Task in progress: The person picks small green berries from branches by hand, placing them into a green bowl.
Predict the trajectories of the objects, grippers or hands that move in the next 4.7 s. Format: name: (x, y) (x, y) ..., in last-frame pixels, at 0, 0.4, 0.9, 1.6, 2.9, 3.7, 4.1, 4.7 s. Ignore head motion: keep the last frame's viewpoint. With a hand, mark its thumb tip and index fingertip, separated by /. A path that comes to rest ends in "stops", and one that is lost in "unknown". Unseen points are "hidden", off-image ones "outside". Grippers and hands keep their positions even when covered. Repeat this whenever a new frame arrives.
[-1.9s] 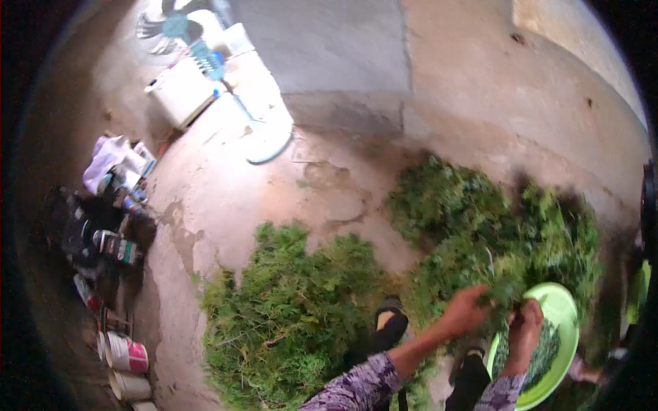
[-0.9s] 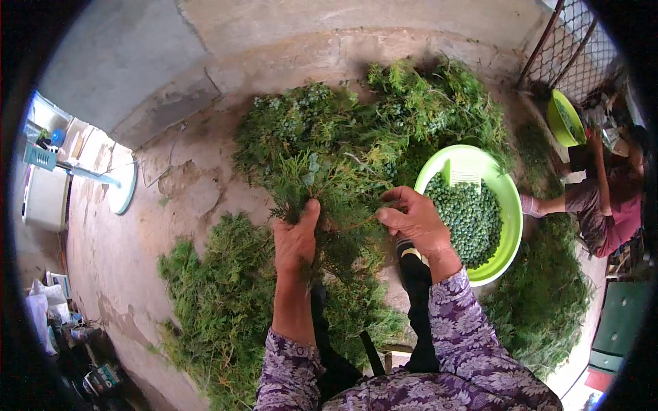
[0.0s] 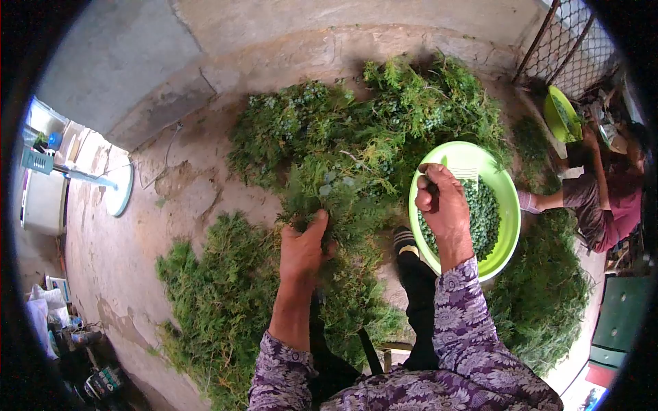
bunch of green cypress sprigs: (321, 200) (327, 197) (334, 204) (324, 207) (352, 205) (340, 218) stops
left hand: (322, 210)/(324, 214) (328, 209)/(330, 212) (337, 214)/(338, 209) (321, 216)/(325, 216) (363, 221)/(353, 212) (341, 223)/(335, 216) (343, 218)/(341, 227) (348, 225)/(343, 213)
right hand: (433, 170)/(426, 170) (399, 187)/(392, 188) (388, 202)/(381, 200) (483, 181)/(491, 164) (390, 200)/(388, 186) (395, 198)/(388, 188) (378, 211)/(373, 201) (376, 205)/(372, 200)

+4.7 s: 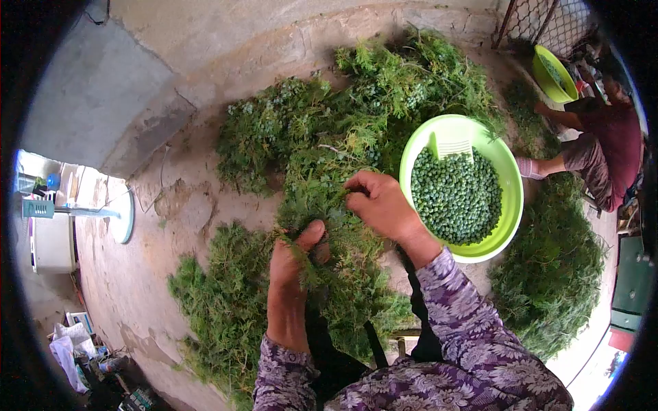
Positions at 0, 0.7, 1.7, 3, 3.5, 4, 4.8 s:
bunch of green cypress sprigs: (313, 224) (292, 237) (295, 230) (312, 234) (295, 237) (308, 228) (304, 228)
left hand: (317, 227)/(313, 214) (287, 236)/(291, 227) (289, 225)/(307, 228) (305, 226)/(317, 242) (289, 225)/(299, 232) (309, 222)/(313, 232) (293, 224)/(313, 231)
right hand: (345, 202)/(342, 196) (390, 168)/(385, 163) (327, 230)/(313, 202) (347, 205)/(350, 192) (374, 176)/(367, 171) (340, 208)/(339, 199) (344, 215)/(329, 197)

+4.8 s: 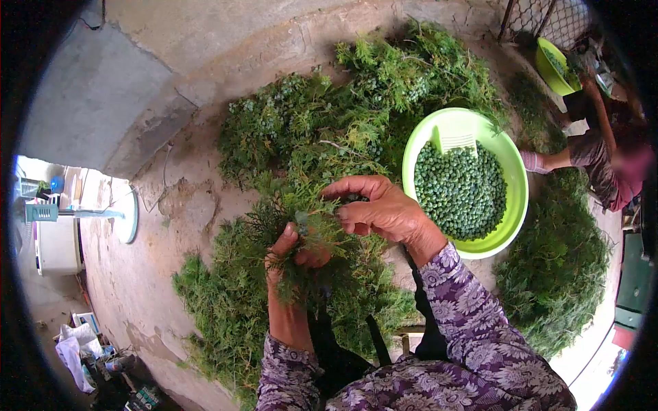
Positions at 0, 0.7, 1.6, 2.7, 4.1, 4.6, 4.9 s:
bunch of green cypress sprigs: (300, 228) (304, 236) (325, 203) (317, 207) (324, 210) (336, 220) (334, 222)
left hand: (288, 225)/(309, 231) (304, 225)/(314, 231) (332, 214)/(332, 210) (326, 212)/(321, 211) (335, 218)/(332, 211) (332, 237)/(341, 208) (330, 240)/(337, 206)
right hand: (340, 214)/(325, 196) (382, 168)/(385, 160) (344, 212)/(338, 200) (345, 213)/(338, 204) (427, 144)/(420, 143) (401, 162)/(394, 158) (369, 201)/(367, 196)

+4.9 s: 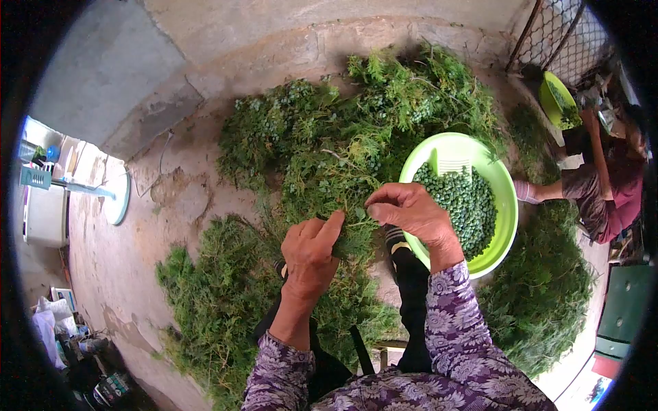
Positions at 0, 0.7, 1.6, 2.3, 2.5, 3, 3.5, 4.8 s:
bunch of green cypress sprigs: (334, 228) (334, 234) (329, 227) (324, 232) (299, 229) (278, 226) (271, 211) (299, 196)
left hand: (328, 245)/(340, 213) (344, 246)/(349, 224) (340, 220)/(339, 229) (331, 225)/(335, 232) (287, 213)/(296, 215) (245, 216)/(256, 197) (256, 203)/(273, 188) (304, 206)/(317, 203)
right hand: (372, 211)/(369, 207) (387, 184)/(391, 181) (374, 186)/(367, 185) (397, 177)/(401, 179) (471, 152)/(458, 156) (360, 219)/(357, 233) (327, 216)/(320, 233) (316, 243)/(311, 226)

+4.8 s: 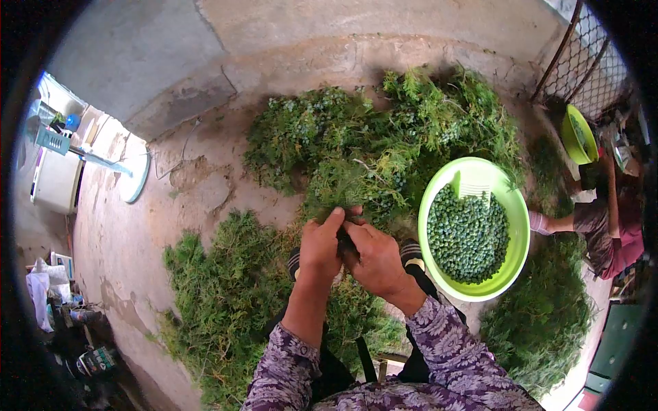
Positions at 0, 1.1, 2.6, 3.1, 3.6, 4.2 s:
bunch of green cypress sprigs: (337, 200) (318, 230) (330, 217) (342, 226) hidden hidden
left hand: (342, 211)/(354, 209) (282, 211)/(296, 208) (310, 212)/(312, 201) (269, 207)/(270, 201) (251, 207)/(256, 202) (238, 214)/(244, 208)
right hand: (348, 247)/(346, 231) (346, 242)/(334, 243) (368, 219)/(358, 217) (309, 249)/(313, 228) (340, 258)/(343, 263) (315, 242)/(321, 240)

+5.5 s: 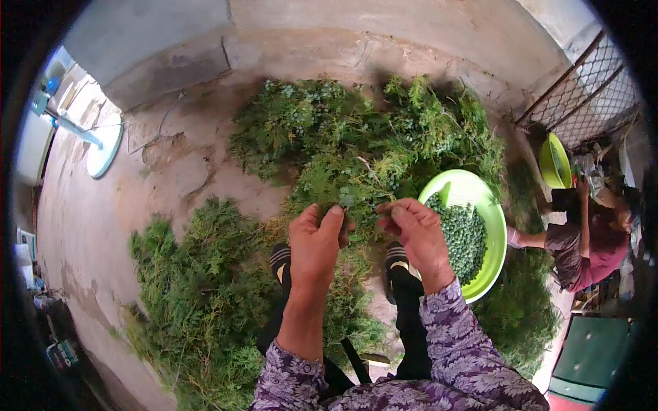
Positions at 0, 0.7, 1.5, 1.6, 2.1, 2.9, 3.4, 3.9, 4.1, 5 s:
small cypress sprig with berries: (347, 203) (384, 232) hidden hidden hidden hidden hidden hidden hidden hidden
leafy cypress sprig with berries: hidden hidden hidden hidden hidden (334, 240) (333, 235) (348, 230) (364, 207) (398, 266)
left hand: (337, 206)/(342, 209) (381, 237)/(371, 240) (233, 226)/(212, 217) (219, 226)/(186, 214) (387, 280)/(385, 249) (341, 284)/(332, 265) (345, 292)/(344, 268) (364, 297)/(354, 265) (358, 283)/(346, 255) (394, 257)/(412, 226)
right hand: (389, 214)/(381, 213) (390, 242)/(390, 232) (471, 216)/(479, 206) (468, 214)/(475, 204) (325, 265)/(328, 257) (322, 268)/(325, 269) (336, 220)/(339, 227) (356, 218)/(359, 218) (374, 192)/(375, 190) (418, 253)/(410, 250)

